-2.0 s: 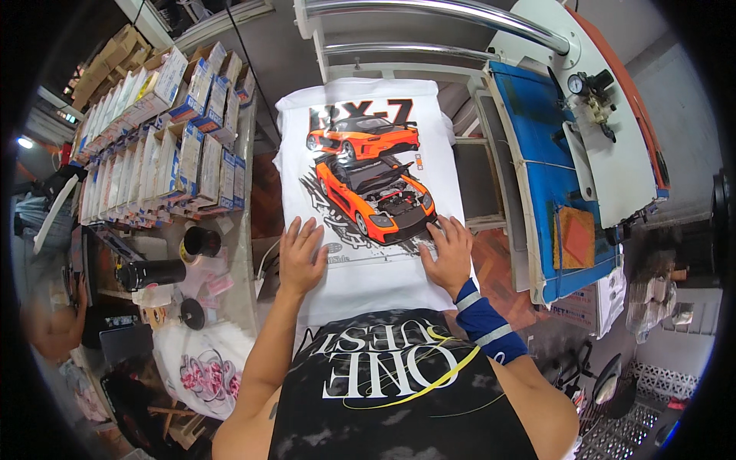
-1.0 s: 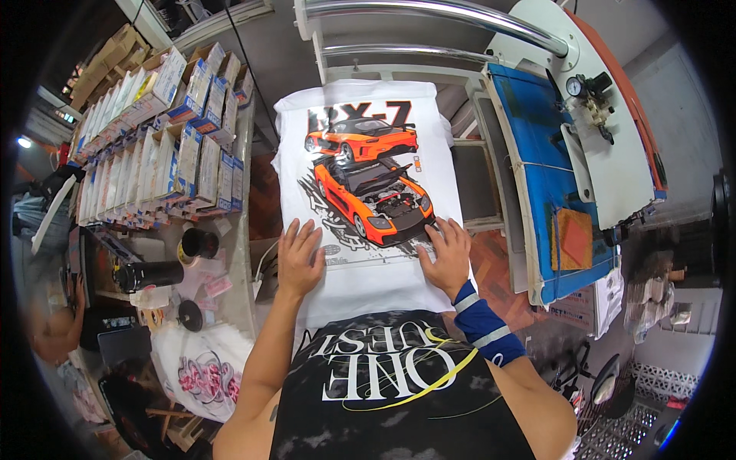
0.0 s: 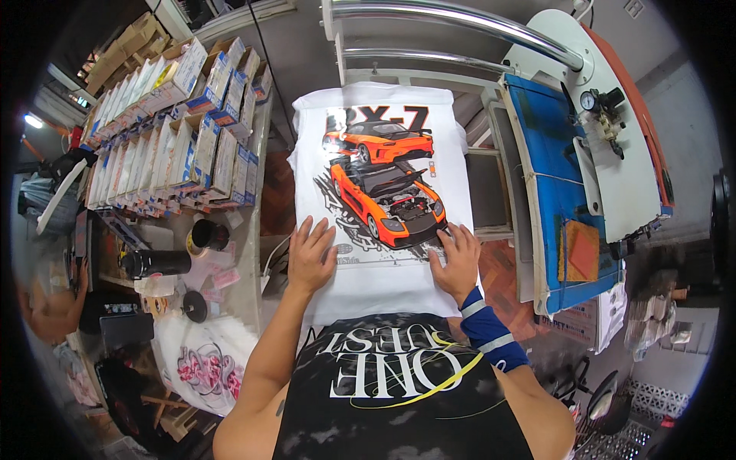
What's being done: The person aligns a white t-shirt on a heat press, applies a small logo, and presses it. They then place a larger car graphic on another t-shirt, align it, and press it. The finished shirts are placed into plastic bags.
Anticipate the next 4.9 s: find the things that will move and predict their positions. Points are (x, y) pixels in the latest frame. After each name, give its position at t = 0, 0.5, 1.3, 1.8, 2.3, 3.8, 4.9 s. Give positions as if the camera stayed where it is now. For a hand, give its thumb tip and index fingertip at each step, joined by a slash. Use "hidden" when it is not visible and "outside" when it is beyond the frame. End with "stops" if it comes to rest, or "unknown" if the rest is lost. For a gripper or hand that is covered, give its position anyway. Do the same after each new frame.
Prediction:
white t-shirt with orange RX-7 car graphic: (383, 198) (381, 200) (382, 207) (383, 207) (381, 207) (368, 214) (372, 302)
heat press head with orange top and blue platen: (589, 178) (589, 178) (589, 178) (589, 178) (589, 178) (541, 182) (399, 207)
left hand: (333, 250)/(332, 231) (327, 241)/(326, 223) (282, 252)/(284, 249) (277, 256)/(281, 250) (281, 254)/(280, 247) (319, 262)/(323, 251) (358, 403)/(358, 400)
right hand: (432, 254)/(441, 233) (440, 245)/(447, 227) (485, 244)/(481, 241) (486, 249)/(483, 242) (488, 249)/(488, 246) (536, 250)/(564, 237) (389, 256)/(436, 214)

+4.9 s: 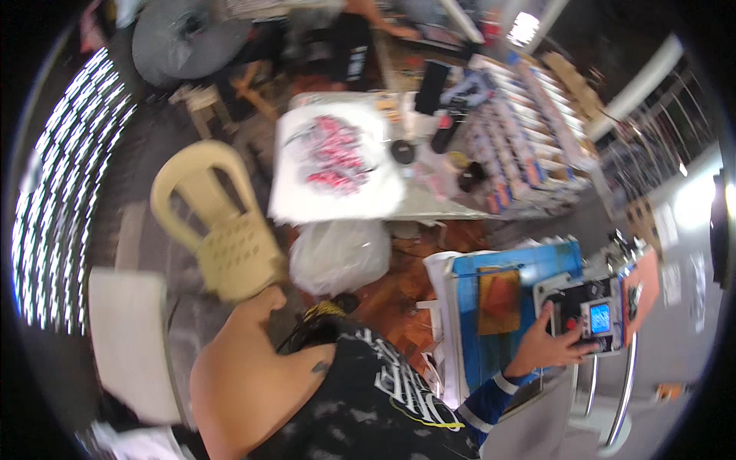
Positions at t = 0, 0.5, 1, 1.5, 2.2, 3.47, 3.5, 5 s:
heat press head with orange top and blue platen: (563, 310) (566, 295) (562, 298) (562, 303) (569, 301) (572, 309) stops
left hand: (276, 307)/(277, 307) (310, 342)/(311, 338) unknown
right hand: (555, 309)/(586, 321) (535, 296)/(557, 294) (530, 300)/(553, 296) (531, 301)/(550, 303) (533, 305)/(547, 313) (528, 304)/(531, 319) (528, 304)/(532, 318) (529, 301)/(535, 313)

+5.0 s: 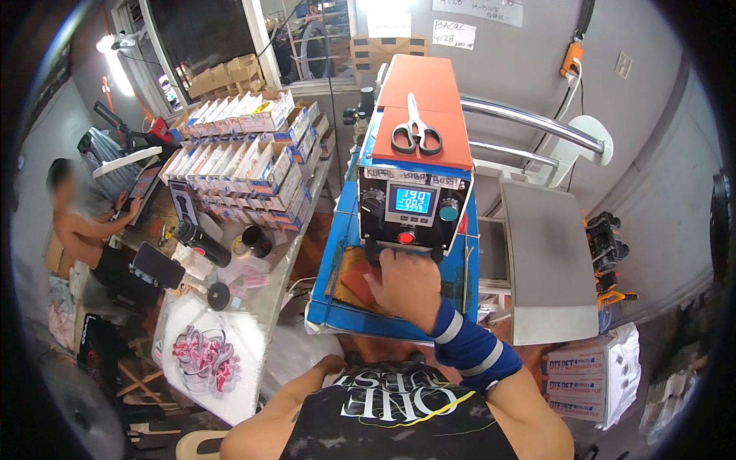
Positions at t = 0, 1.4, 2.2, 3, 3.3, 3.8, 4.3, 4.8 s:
white t-shirt with orange RX-7 car graphic: (315, 324) (315, 324) (315, 324) (377, 253) (373, 254) (399, 224) hidden hidden
heat press head with orange top and blue platen: (408, 195) (412, 198) (438, 202) (575, 212) (583, 222) (583, 222) (583, 222) hidden
left hand: (343, 369)/(338, 370) (343, 365)/(343, 367) (345, 354)/(344, 355) (317, 319)/(323, 322) (310, 307)/(312, 309) (223, 188)/(234, 182) unknown
right hand: (370, 271)/(386, 265) (369, 264)/(383, 266) (402, 272)/(419, 272) (603, 261)/(606, 270) (462, 311)/(480, 285) (561, 207)/(564, 192) (313, 457)/(291, 447) outside

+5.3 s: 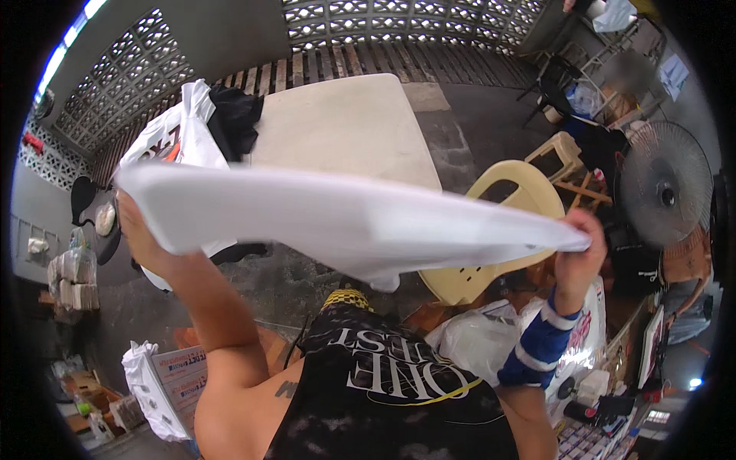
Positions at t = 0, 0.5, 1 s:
white t-shirt with orange RX-7 car graphic: (351, 219) (316, 127) (307, 107)
left hand: (129, 185)/(149, 155) (333, 96)/(329, 85) (353, 164)/(349, 146)
right hand: (566, 232)/(565, 219) (393, 108)/(403, 90) (365, 150)/(370, 137)

